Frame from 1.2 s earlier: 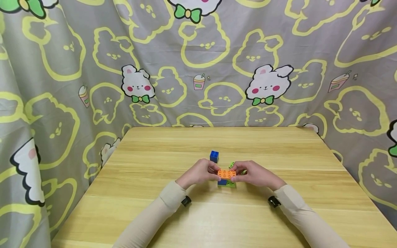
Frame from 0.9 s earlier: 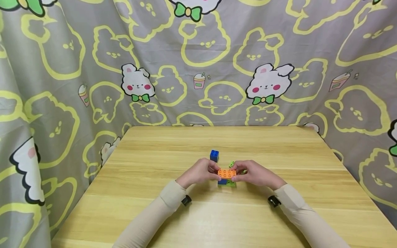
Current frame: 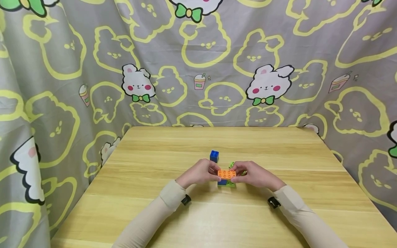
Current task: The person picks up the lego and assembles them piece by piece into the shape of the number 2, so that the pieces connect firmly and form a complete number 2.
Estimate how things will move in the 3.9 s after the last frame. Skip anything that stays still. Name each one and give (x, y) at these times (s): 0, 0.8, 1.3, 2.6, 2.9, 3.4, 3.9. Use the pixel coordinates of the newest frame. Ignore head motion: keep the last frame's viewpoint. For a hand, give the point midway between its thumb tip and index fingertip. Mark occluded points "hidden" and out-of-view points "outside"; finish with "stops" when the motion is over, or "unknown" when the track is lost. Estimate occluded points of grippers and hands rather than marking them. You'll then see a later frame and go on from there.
right hand: (231, 179) (231, 175) (233, 157) (215, 157) (214, 157) (216, 154) (221, 153)

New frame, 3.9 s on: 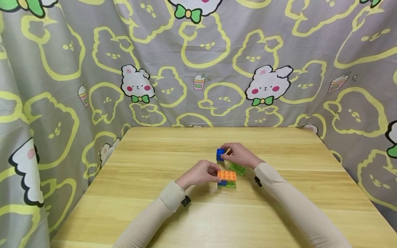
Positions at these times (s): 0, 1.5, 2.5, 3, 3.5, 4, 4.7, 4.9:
blue square lego brick: (221, 154) (230, 163) (232, 168) stops
right hand: (221, 154) (230, 162) (232, 168) stops

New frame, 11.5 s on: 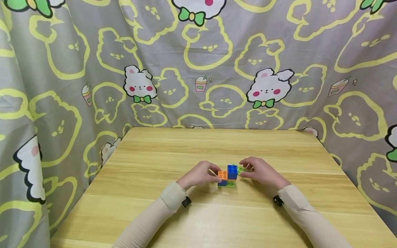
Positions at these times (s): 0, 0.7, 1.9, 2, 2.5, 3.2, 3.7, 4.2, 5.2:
lime green flat lego plate: (240, 169) (240, 169) (240, 169) (240, 168) (239, 164) (238, 159) (235, 159) (231, 162) (229, 167)
left hand: (222, 179) (222, 179) (222, 179) (222, 179) (222, 171) (220, 158) (222, 157) (225, 162) (224, 169)
right hand: (241, 170) (240, 173) (244, 171) (244, 171) (245, 167) (243, 162) (240, 163) (237, 166) (234, 170)

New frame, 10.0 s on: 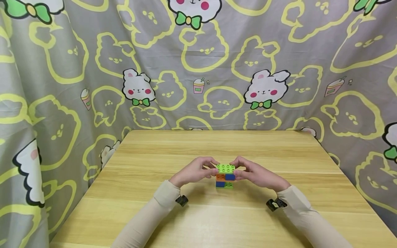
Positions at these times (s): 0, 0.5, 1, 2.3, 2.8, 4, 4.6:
blue square lego brick: (230, 177) (230, 177) (230, 177) (228, 177) (228, 175) (227, 167) (226, 165)
lime green flat lego plate: (226, 169) (225, 169) (225, 169) (224, 168) (224, 165) (223, 159) (222, 157)
left hand: (220, 170) (220, 170) (220, 170) (216, 171) (216, 167) (214, 163) (213, 162)

